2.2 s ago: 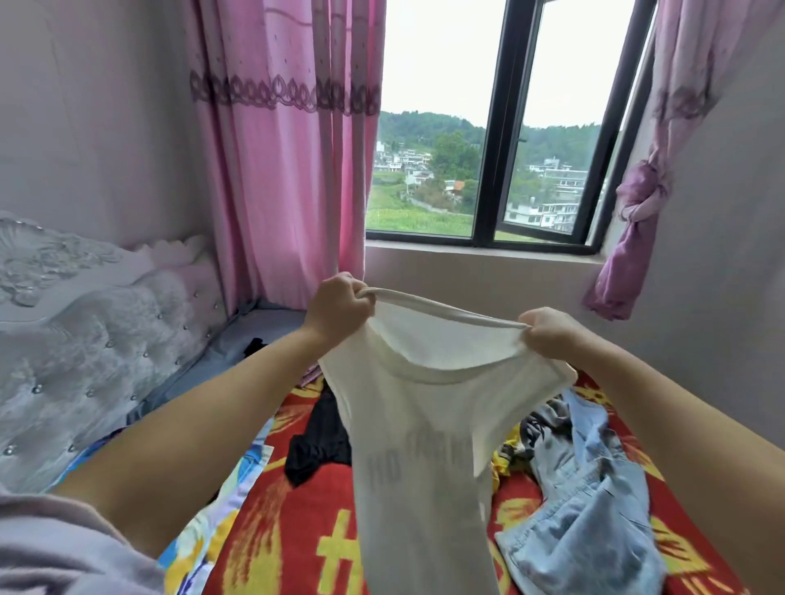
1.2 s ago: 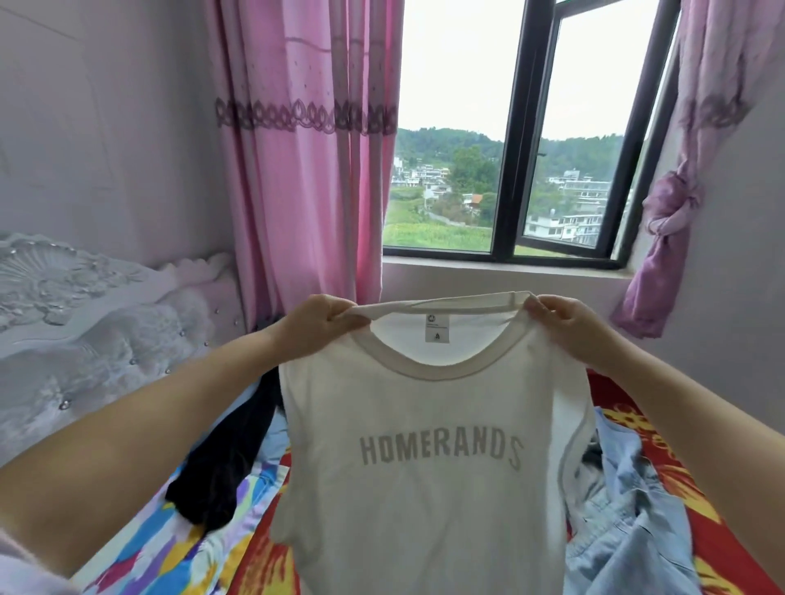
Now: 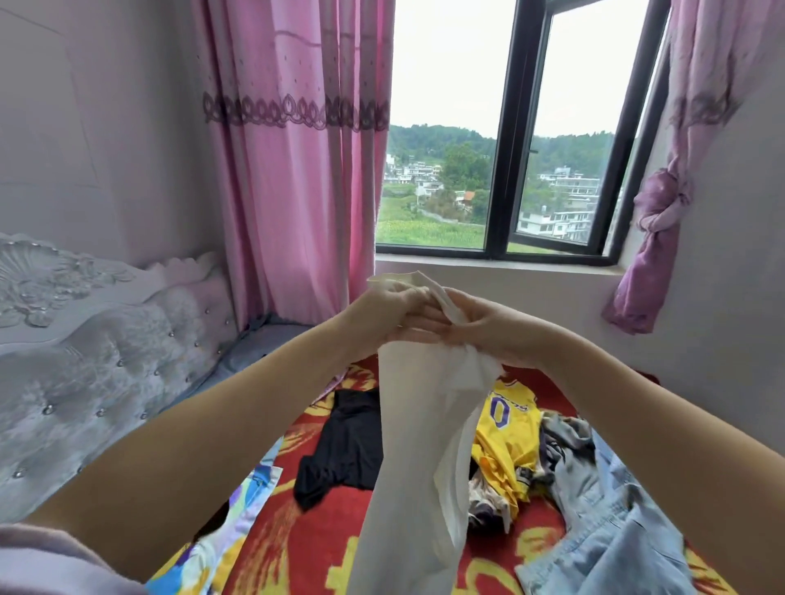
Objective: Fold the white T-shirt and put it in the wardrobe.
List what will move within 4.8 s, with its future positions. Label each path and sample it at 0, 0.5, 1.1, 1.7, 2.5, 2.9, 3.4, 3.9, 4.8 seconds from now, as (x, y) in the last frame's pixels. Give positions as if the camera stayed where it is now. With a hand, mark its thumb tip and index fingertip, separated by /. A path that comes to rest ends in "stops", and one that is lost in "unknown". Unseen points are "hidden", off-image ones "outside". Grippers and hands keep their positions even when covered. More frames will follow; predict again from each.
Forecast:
white sleeveless T-shirt: (420, 460) (422, 451) (334, 423) (364, 484) outside outside outside outside outside
left hand: (427, 295)/(443, 308) (419, 314)/(425, 316) (328, 282)/(313, 288) (344, 502)/(329, 500) outside outside outside outside outside
right hand: (432, 338)/(414, 302) (462, 346)/(444, 339) (405, 305)/(396, 310) (410, 472)/(387, 472) outside outside outside outside outside

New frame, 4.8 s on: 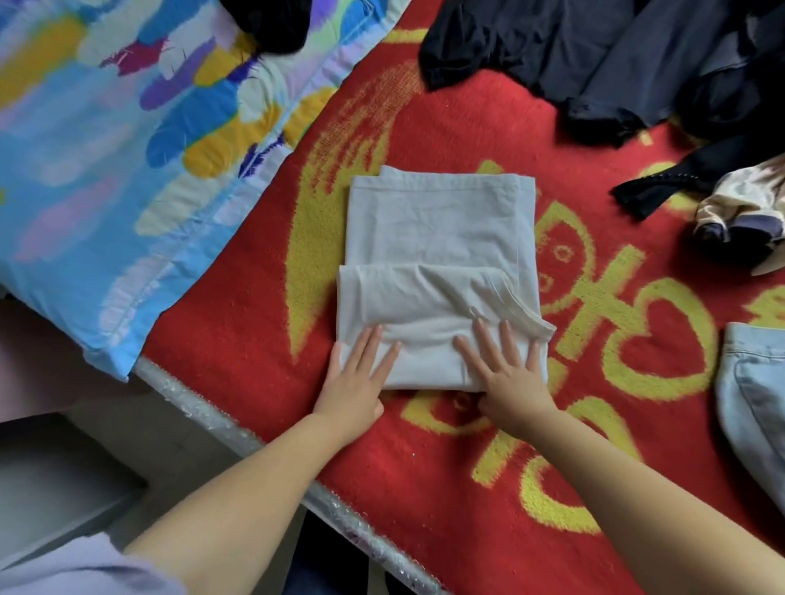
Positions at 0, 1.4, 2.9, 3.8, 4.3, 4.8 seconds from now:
white sleeveless T-shirt: (439, 282) (444, 277) hidden outside outside outside
left hand: (373, 395)/(394, 337) (388, 319)/(418, 283) unknown
right hand: (482, 390)/(463, 331) (480, 331)/(455, 277) unknown

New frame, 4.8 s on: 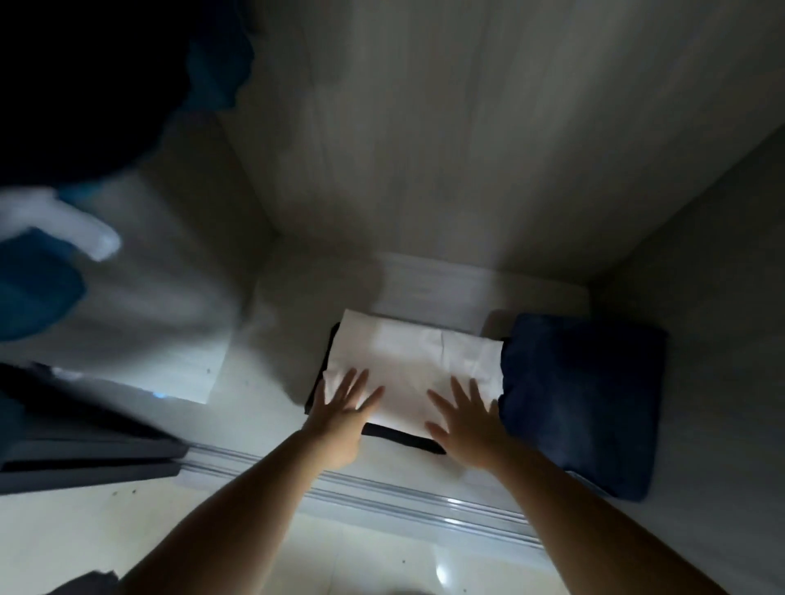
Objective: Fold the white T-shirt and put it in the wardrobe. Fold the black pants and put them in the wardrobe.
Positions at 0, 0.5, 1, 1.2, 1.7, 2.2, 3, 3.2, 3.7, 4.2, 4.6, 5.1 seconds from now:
white sleeveless T-shirt: (415, 372) (427, 388) (427, 388) (427, 388) hidden hidden hidden hidden hidden hidden hidden hidden
left hand: (348, 425)/(377, 379) (619, 64)/(565, 48) unknown
right hand: (425, 421)/(428, 386) outside/(750, 123) unknown

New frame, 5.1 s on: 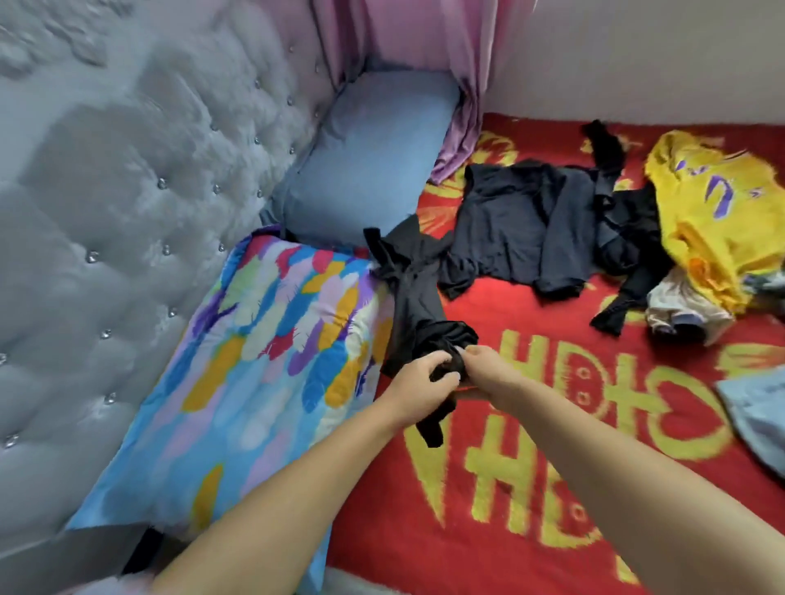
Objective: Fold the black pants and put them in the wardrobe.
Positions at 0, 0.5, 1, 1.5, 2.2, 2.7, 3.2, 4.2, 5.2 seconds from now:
black short-sleeved top: (417, 313) (602, 305) (741, 211) (657, 148) outside (590, 345) (604, 308) (634, 312) (707, 299)
left hand: (457, 374)/(459, 377) (525, 117)/(524, 136) (348, 17)/outside (550, 19)/outside (603, 309)/(597, 313) outside (553, 71)/(530, 96) outside outside
right hand: (447, 351)/(442, 363) outside outside unknown

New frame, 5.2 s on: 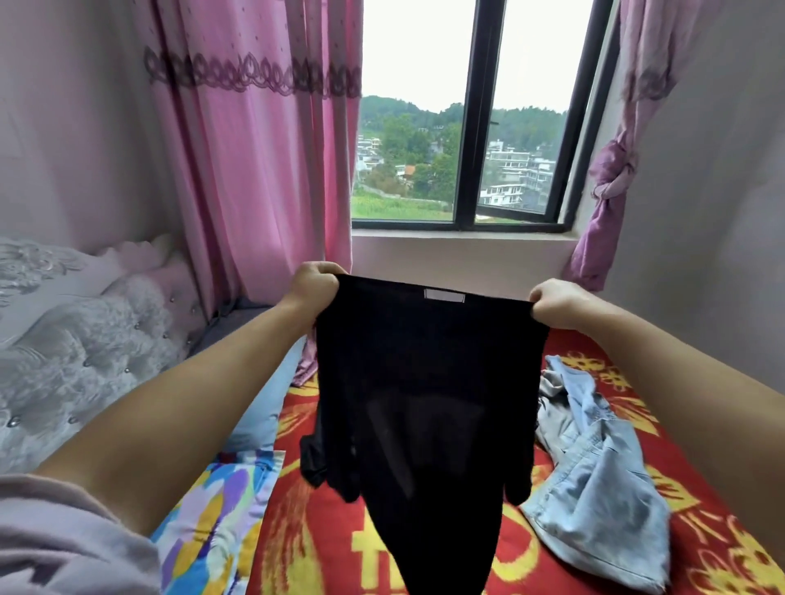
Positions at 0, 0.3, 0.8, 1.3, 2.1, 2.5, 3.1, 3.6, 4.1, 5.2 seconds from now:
black short-sleeved top: (429, 423) (409, 406) (402, 433) (412, 427) (359, 421) (348, 406) (412, 378) (386, 382) (377, 590) (371, 581)
left hand: (330, 290)/(353, 287) (343, 286)/(344, 304) (348, 291)/(356, 312) (417, 304)/(417, 267) (418, 295)/(408, 304) (387, 272)/(378, 281) (375, 250)/(369, 258) (334, 345)/(328, 355) outside (426, 576)/(411, 578)
right hand: (543, 312)/(533, 320) (511, 293)/(510, 300) (466, 295)/(464, 309) (429, 317)/(405, 299) (436, 395)/(424, 393) (407, 431)/(405, 432) (518, 324)/(513, 327) (483, 366)/(479, 363) outside (421, 482)/(414, 483)

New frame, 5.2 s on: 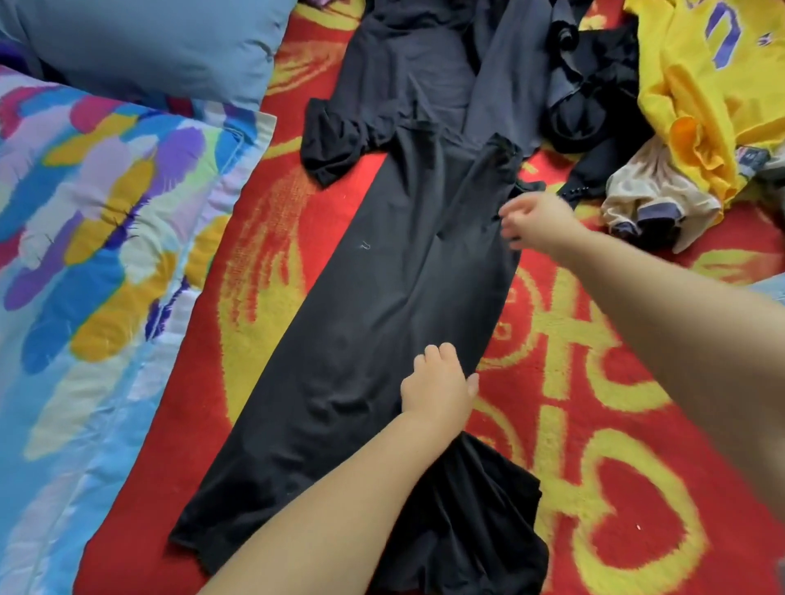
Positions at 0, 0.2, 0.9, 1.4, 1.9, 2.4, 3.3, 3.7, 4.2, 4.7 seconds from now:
black short-sleeved top: (380, 343) (377, 331) (380, 327) (394, 350) (387, 351) (379, 338) (392, 348) (416, 312) (418, 311) (401, 384)
left hand: (473, 367)/(447, 359) (454, 369)/(445, 369) (450, 367)/(443, 373) (477, 412)/(468, 386) outside/(429, 515) (338, 554)/(348, 567) (262, 452)/(267, 462) (314, 351)/(298, 331) (312, 426)/(365, 387) (294, 440)/(303, 448)
right hand: (510, 223)/(495, 223) (507, 174)/(518, 173) (527, 188)/(527, 197) (516, 234)/(549, 203) (487, 516)/(494, 507) (381, 431)/(376, 422) (425, 524)/(392, 453) (462, 379)/(506, 360) (417, 477)/(399, 400) (462, 486)/(451, 485)

